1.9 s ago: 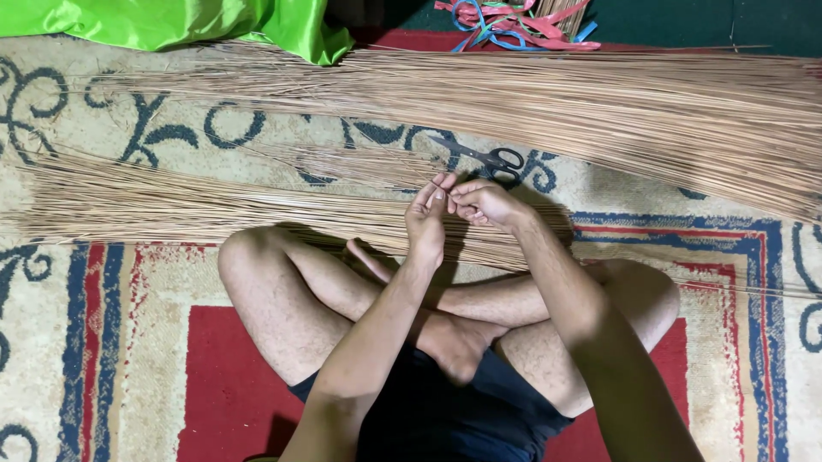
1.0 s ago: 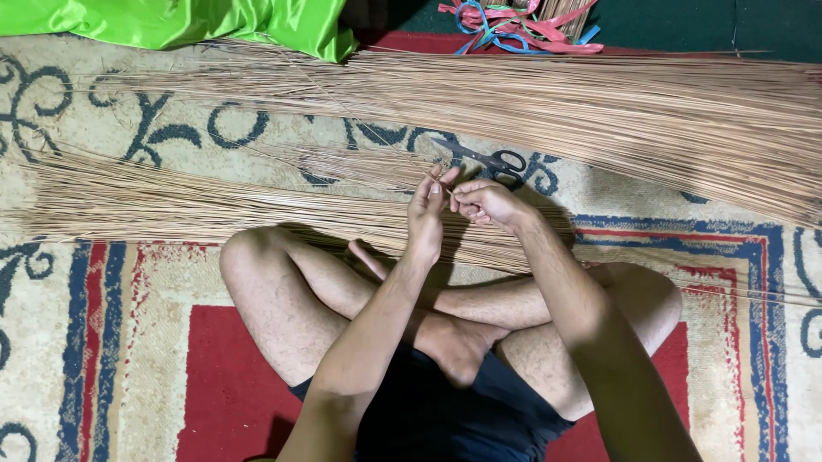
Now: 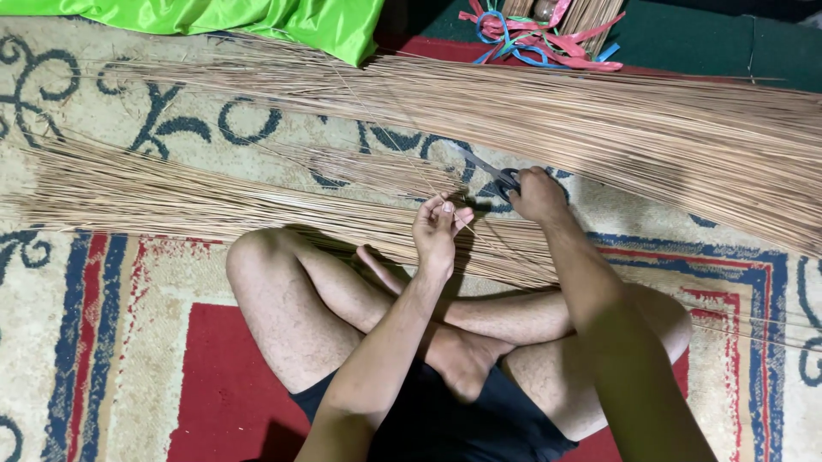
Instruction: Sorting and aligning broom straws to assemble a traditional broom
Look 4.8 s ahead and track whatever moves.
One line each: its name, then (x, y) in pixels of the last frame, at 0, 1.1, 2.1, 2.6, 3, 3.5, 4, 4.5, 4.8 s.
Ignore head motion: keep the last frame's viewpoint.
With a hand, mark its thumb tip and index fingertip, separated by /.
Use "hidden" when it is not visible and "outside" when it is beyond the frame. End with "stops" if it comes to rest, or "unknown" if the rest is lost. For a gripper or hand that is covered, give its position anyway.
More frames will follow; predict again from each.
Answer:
black-handled scissors: (495, 173) (485, 198) (473, 200) (470, 199) (466, 192) (507, 171) (500, 177) stops
thin tan broom straws: (520, 257) (494, 258) (490, 258) (488, 256) (496, 259) (520, 253) (592, 258) (595, 252) (586, 260)
left hand: (446, 206)/(447, 194) (442, 213)/(442, 210) (444, 213)/(445, 208) (441, 211)/(441, 208) (437, 213)/(438, 209) (432, 207)/(430, 206) (413, 177)/(413, 172) (387, 183)/(389, 186) (463, 223)/(469, 204)
right hand: (512, 195)/(518, 183) (489, 221)/(518, 208) (486, 221)/(509, 208) (482, 220)/(509, 208) (475, 216)/(498, 203) (523, 189)/(528, 172) (501, 214)/(494, 223) (497, 205)/(493, 207) (473, 215)/(470, 215)

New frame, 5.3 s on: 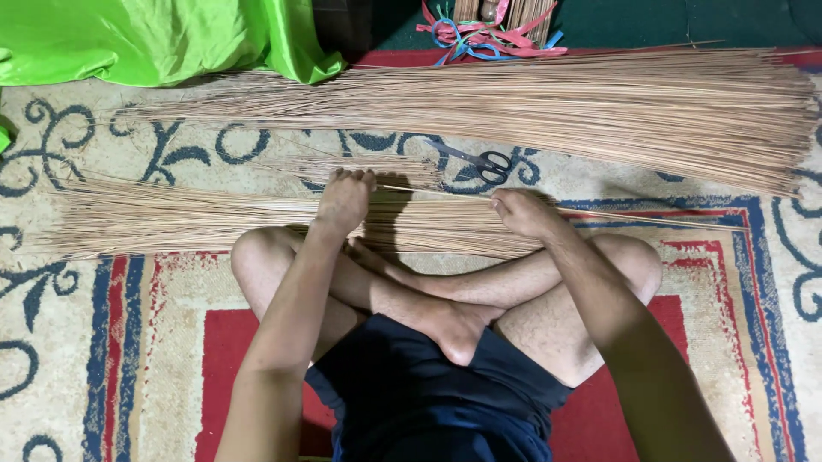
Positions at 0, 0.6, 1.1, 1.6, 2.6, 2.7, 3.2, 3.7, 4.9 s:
thin tan broom straws: (482, 195) (437, 200) (388, 210) (326, 206) (330, 209) (330, 209) (330, 209) hidden hidden
left hand: (361, 195)/(368, 182) (378, 211)/(385, 206) (423, 218)/(430, 212) (377, 215)/(381, 209) (392, 220)/(391, 217) (391, 221)/(390, 218) (395, 223)/(394, 224) (390, 215)/(386, 202) (393, 205)/(380, 196)
right hand: (494, 204)/(494, 209) (487, 213)/(483, 215) (466, 215)/(463, 216) (484, 220)/(478, 213) (481, 222)/(478, 219) (482, 224)/(477, 221) (486, 222)/(482, 219) (549, 175)/(543, 179) (482, 184)/(488, 173)

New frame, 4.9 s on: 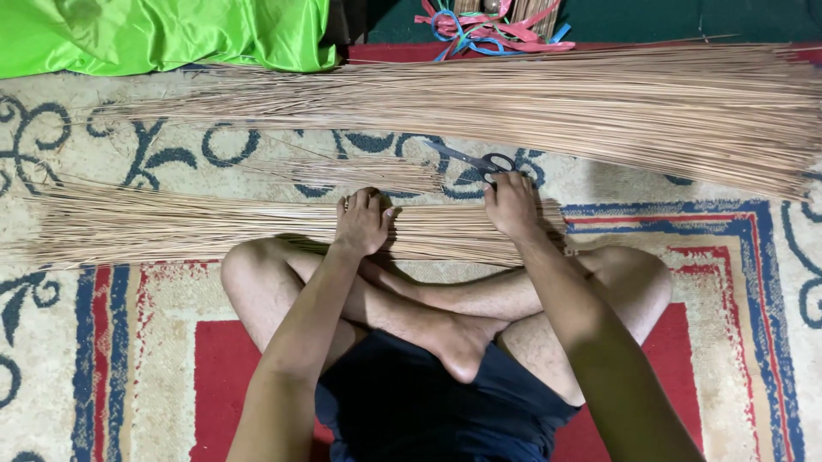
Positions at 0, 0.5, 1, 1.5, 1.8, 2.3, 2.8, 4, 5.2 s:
long tan broom straws: hidden hidden hidden (452, 132) (476, 124) (454, 134) (434, 180) (330, 203) (339, 208)
left hand: (392, 210)/(378, 199) (394, 180)/(384, 176) (394, 175)/(387, 171) (409, 172)/(403, 169) (411, 183)/(409, 177) (416, 172)/(418, 153) (379, 188)/(380, 177) (431, 211)/(430, 208) (420, 207)/(416, 210)
right hand: (485, 188)/(492, 176) (438, 150)/(439, 143) (433, 138)/(436, 131) (445, 140)/(444, 134) (456, 121)/(455, 119) (444, 140)/(443, 133) (490, 187)/(486, 185) (477, 218)/(472, 212) (550, 214)/(544, 212)

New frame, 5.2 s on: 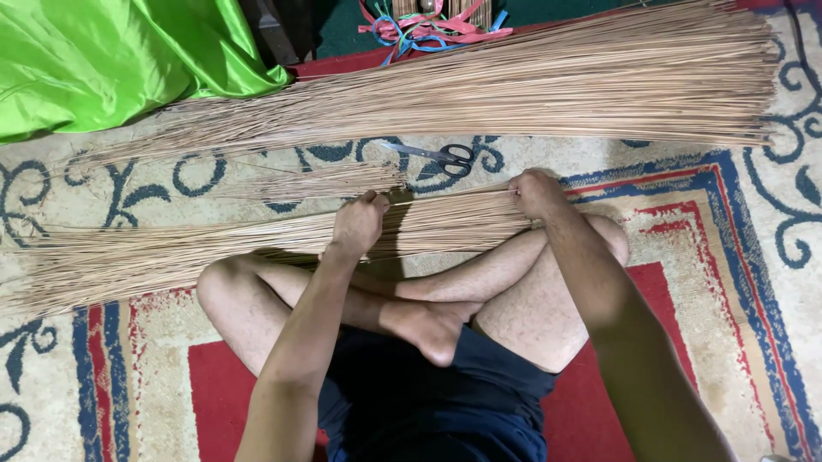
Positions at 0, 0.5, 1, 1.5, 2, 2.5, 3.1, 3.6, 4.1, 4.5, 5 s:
long tan broom straws: (308, 221) (305, 215) (297, 219) (298, 219) (297, 219) (299, 222) (340, 204) (354, 205) (385, 204) (410, 204) (438, 203)
left hand: (384, 208)/(382, 212) (376, 199)/(378, 196) (369, 206)/(371, 201) (371, 207)/(373, 205) (380, 198)/(381, 209) (395, 201)/(390, 214) (385, 213)/(387, 212) (402, 212)/(408, 211) (365, 216)/(371, 213) (399, 219)/(405, 218) (373, 220)/(379, 220)
right hand: (514, 197)/(509, 196) (524, 170)/(525, 160) (521, 161)/(549, 144) (531, 158)/(543, 150) (542, 157)/(552, 152) (525, 161)/(538, 140) (464, 210)/(459, 209) (434, 213)/(431, 207) (481, 204)/(482, 205) (427, 218)/(427, 216) (481, 205)/(483, 207)

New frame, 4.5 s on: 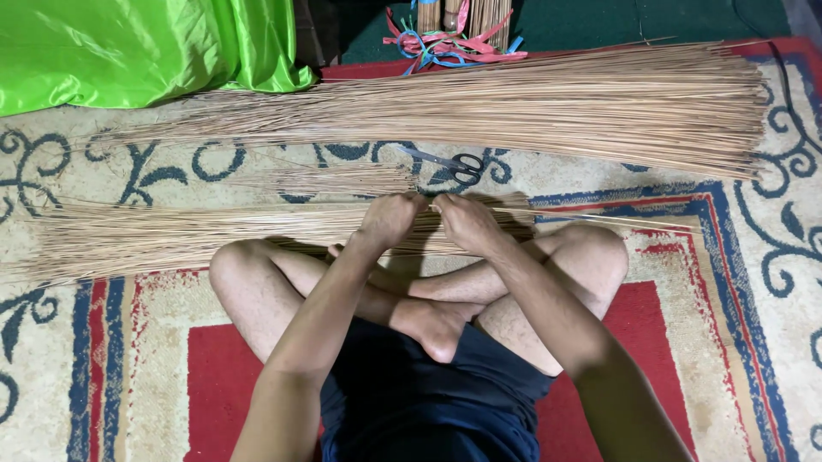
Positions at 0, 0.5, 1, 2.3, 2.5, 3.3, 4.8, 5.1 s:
black-handled scissors: (447, 163) (447, 163) (447, 163) (447, 163) (447, 163) (457, 160) (405, 161) (403, 160)
long tan broom straws: (424, 200) (450, 201) (516, 208) (503, 204) (512, 205) (486, 200) (442, 210) (443, 211)
left hand: (412, 213)/(417, 214) (387, 212)/(392, 213) (408, 212)/(412, 216) (381, 180)/(378, 165) (379, 178)/(375, 165) (385, 187)/(383, 176) (397, 188)/(395, 184) (397, 188)/(395, 185)
right hand: (440, 214)/(439, 213) (491, 207)/(492, 209) (465, 214)/(463, 215) (410, 181)/(407, 193) (407, 183)/(406, 195) (479, 177)/(484, 168) (423, 149)/(432, 158) (422, 148)/(431, 155)

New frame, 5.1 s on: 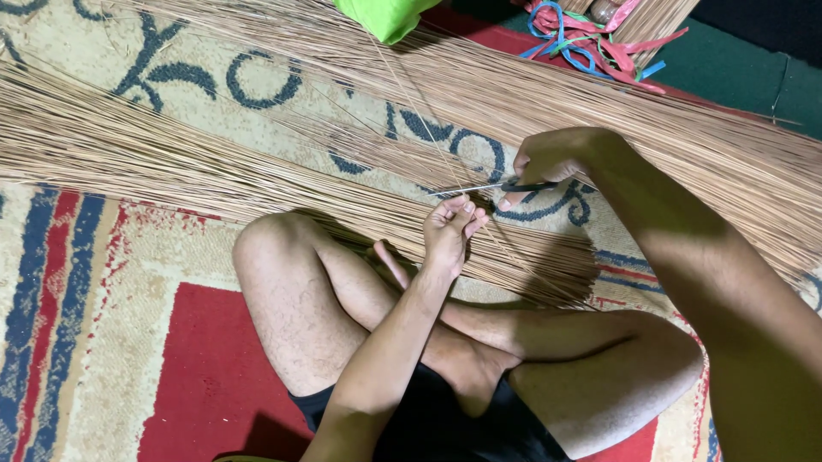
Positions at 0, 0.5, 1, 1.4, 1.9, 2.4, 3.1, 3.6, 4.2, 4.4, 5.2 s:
black-handled scissors: (498, 185) (499, 182) (511, 157) (527, 182) stops
long tan broom straws: (514, 252) (518, 257) (527, 251) (551, 252) (613, 272) (589, 257) (513, 225) (438, 200) (375, 195) (364, 198) (369, 201)
left hand: (470, 205)/(467, 199) (466, 206)/(464, 200) (457, 206)/(453, 202) (451, 206)/(448, 204) (399, 159)/(399, 163) (477, 231)/(493, 214) (465, 245)/(476, 221) (405, 213)/(410, 212) (472, 243)/(475, 234) (448, 243)/(454, 235) (443, 241)/(462, 230)
right hand: (528, 181)/(531, 190) (518, 198)/(525, 193) (538, 181)/(536, 177) (546, 202)/(547, 191) (546, 235)/(538, 245) (517, 237)/(509, 238) (541, 252)/(534, 250) (572, 256)/(566, 252) (535, 250)/(529, 245) (540, 262)/(534, 253) (540, 257)/(540, 249)

